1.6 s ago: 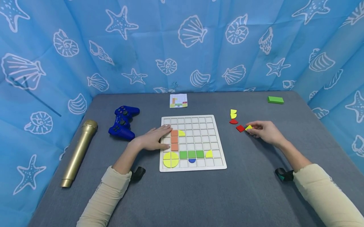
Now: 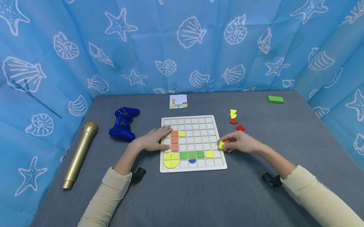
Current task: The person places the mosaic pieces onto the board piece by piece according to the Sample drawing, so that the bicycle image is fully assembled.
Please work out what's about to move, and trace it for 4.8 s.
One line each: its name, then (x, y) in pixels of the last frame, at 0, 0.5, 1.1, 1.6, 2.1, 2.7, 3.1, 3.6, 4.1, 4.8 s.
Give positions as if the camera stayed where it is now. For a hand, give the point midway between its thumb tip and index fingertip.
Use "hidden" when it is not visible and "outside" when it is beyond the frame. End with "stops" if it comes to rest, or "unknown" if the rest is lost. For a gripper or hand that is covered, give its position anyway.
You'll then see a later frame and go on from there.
yellow quarter-circle tile: (221, 145) (217, 151) stops
right hand: (225, 145) (220, 150) (220, 152) (220, 150) (221, 147) (221, 145) (225, 141) (244, 119) (254, 111) (240, 105)

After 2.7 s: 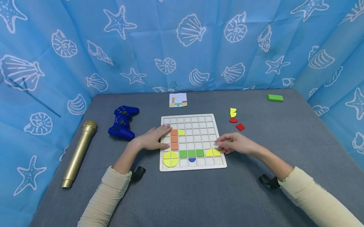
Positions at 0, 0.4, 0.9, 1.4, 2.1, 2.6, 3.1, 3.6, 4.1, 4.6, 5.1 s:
yellow quarter-circle tile: (233, 115) (233, 115) (233, 115) (233, 115) (233, 115) (232, 115) (230, 115) (230, 115) (234, 112) (228, 124) (224, 139)
right hand: (221, 144) (225, 140) (244, 118) (254, 109) (240, 103) (235, 105) (234, 113) (233, 114) (236, 114) (233, 124) (229, 139)

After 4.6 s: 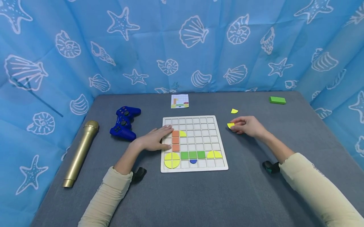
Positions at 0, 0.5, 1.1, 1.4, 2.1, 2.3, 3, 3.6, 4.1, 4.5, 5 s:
yellow quarter-circle tile: (230, 125) (226, 141) (218, 157) (214, 161) stops
right hand: (235, 126) (231, 141) (222, 158) (219, 162) (218, 160) (218, 159) (217, 157) (214, 162) (217, 158) (226, 143) (236, 127)

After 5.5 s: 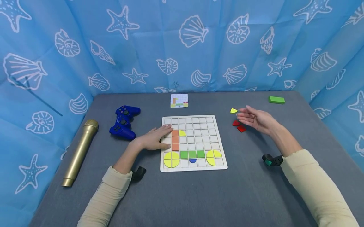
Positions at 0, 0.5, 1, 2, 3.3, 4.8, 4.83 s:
yellow quarter-circle tile: (233, 110) (233, 110) (233, 110) (231, 111) (229, 114) (222, 138) (222, 139)
right hand: (246, 108) (248, 103) (245, 99) (236, 110) (234, 115) (225, 137) (225, 138)

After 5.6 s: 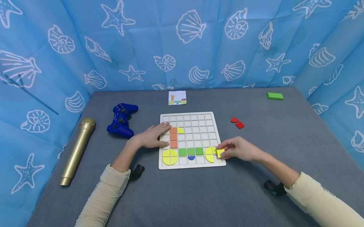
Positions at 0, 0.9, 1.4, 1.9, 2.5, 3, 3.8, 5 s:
right hand: (223, 153) (222, 156) (221, 156) (220, 155) (222, 155) (223, 154) (222, 153) (224, 142)

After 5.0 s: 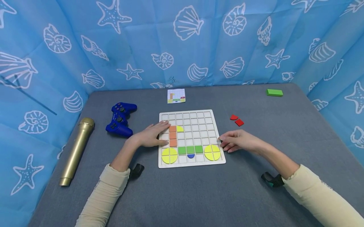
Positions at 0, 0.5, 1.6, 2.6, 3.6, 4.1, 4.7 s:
red quarter-circle tile: (234, 117) (234, 117) (234, 117) (234, 115) (229, 113) (227, 114) (220, 116)
right hand: (224, 140) (231, 127) (239, 109) (237, 114) (233, 112) (231, 112) (224, 114)

